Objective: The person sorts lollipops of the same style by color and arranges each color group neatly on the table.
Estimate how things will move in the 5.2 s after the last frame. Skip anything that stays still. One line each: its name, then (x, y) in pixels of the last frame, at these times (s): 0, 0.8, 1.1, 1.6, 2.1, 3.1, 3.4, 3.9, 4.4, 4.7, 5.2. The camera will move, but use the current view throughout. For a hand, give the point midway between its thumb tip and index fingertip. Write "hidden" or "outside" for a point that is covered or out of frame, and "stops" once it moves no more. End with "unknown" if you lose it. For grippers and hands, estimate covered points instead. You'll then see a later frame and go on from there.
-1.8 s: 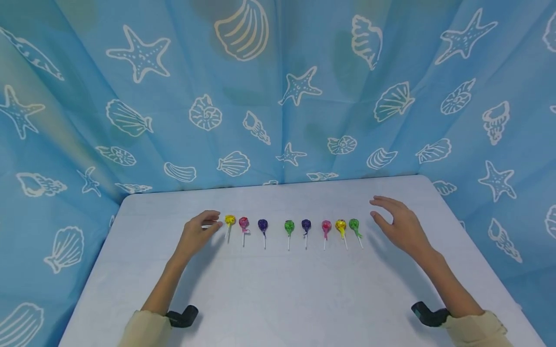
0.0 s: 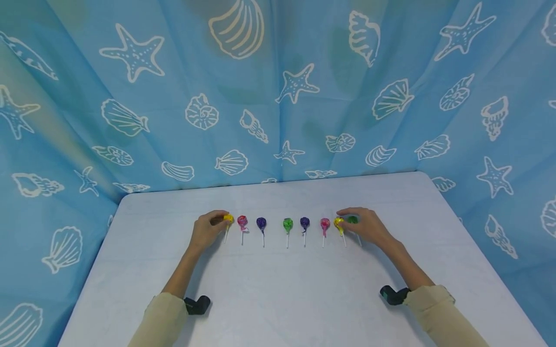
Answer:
yellow lollipop: (228, 222) (229, 222) (229, 222) (229, 221) (228, 221) (228, 221) (227, 220) (252, 208) (314, 209) (339, 206) (367, 202)
yellow lollipop: (340, 225) (348, 212) (367, 205) (388, 199) (392, 201) (397, 200) stops
left hand: (235, 216) (235, 216) (234, 216) (234, 215) (234, 215) (234, 216) (232, 215) (258, 204) (316, 204) (341, 202) (368, 198)
right hand: (340, 217) (349, 208) (367, 201) (387, 195) (392, 195) (398, 194) stops

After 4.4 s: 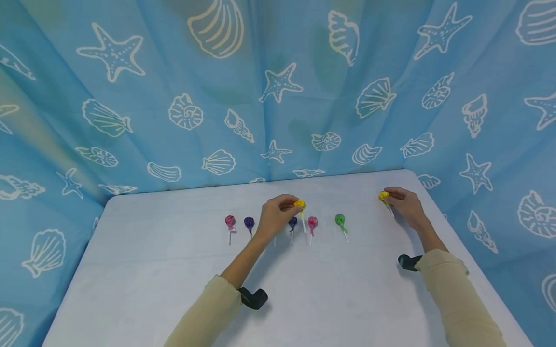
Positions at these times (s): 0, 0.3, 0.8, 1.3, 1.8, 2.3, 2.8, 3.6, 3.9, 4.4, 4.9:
yellow lollipop: (301, 207) (325, 204) (354, 200) (359, 201) (357, 201) (352, 200) (357, 203) stops
left hand: (303, 203) (328, 200) (354, 196) (359, 197) (357, 197) (354, 197) (357, 199) (357, 197) (358, 190) (342, 180) (310, 185)

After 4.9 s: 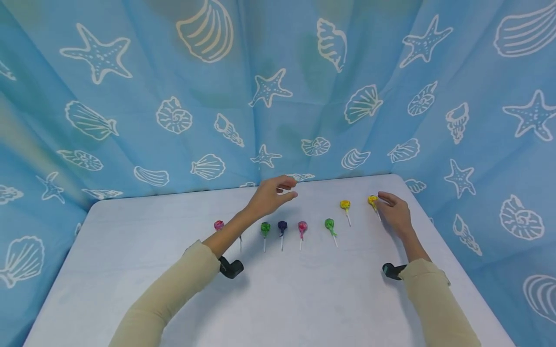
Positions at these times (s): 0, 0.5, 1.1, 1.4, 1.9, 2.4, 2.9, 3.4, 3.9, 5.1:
pink lollipop: (302, 228) (302, 228) (302, 228) (302, 228) (302, 228) (302, 227) (302, 227) (301, 228) (322, 219) (386, 234)
left hand: (300, 189) (253, 196) (225, 216) (220, 221) (222, 221) (223, 223) stops
right hand: (378, 196) (382, 199) (348, 207) (328, 213) (307, 222) (304, 221) (302, 222) (302, 223) (321, 215) (383, 226)

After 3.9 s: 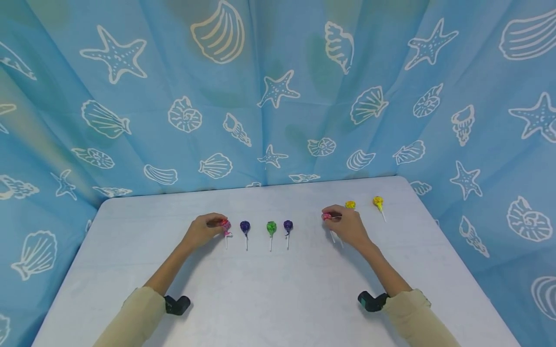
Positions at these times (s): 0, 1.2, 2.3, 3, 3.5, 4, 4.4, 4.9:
pink lollipop: (226, 227) (226, 227) (257, 227) (331, 238) (360, 242) (365, 240) stops
pink lollipop: (328, 219) (392, 235) stops
left hand: (232, 222) (232, 221) (261, 223) (333, 233) (360, 237) (366, 233) stops
right hand: (327, 215) (389, 227) stops

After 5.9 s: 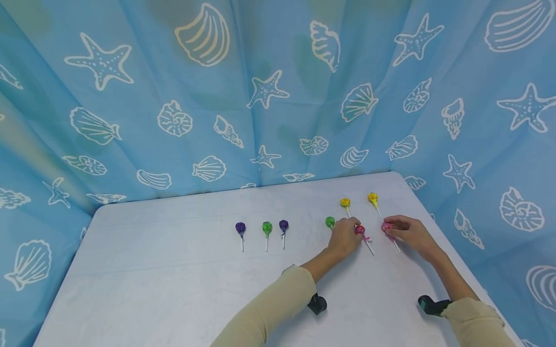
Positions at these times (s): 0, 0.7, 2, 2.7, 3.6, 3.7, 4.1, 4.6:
left hand: (362, 227) (360, 212) (278, 207) (249, 215) (246, 220) stops
right hand: (384, 222) (386, 217) (338, 206) (309, 210) (295, 217) (294, 218) (289, 219) (287, 222)

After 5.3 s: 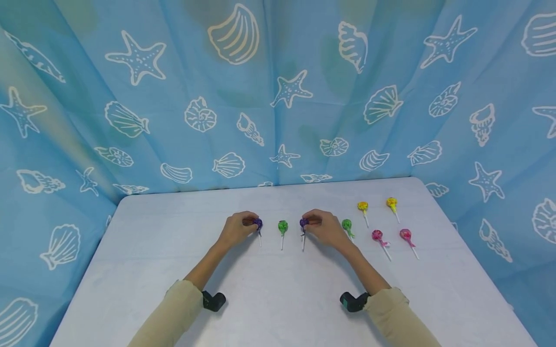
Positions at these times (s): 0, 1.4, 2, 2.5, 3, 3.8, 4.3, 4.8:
purple lollipop: (258, 226) (258, 225) (258, 225) (258, 225) (265, 222) (348, 255) (382, 271) (393, 277)
purple lollipop: (303, 225) (403, 248) (425, 264) stops
left hand: (263, 220) (263, 220) (264, 220) (263, 221) (271, 218) (350, 249) (381, 264) (393, 269)
right hand: (307, 221) (400, 242) (421, 258) stops

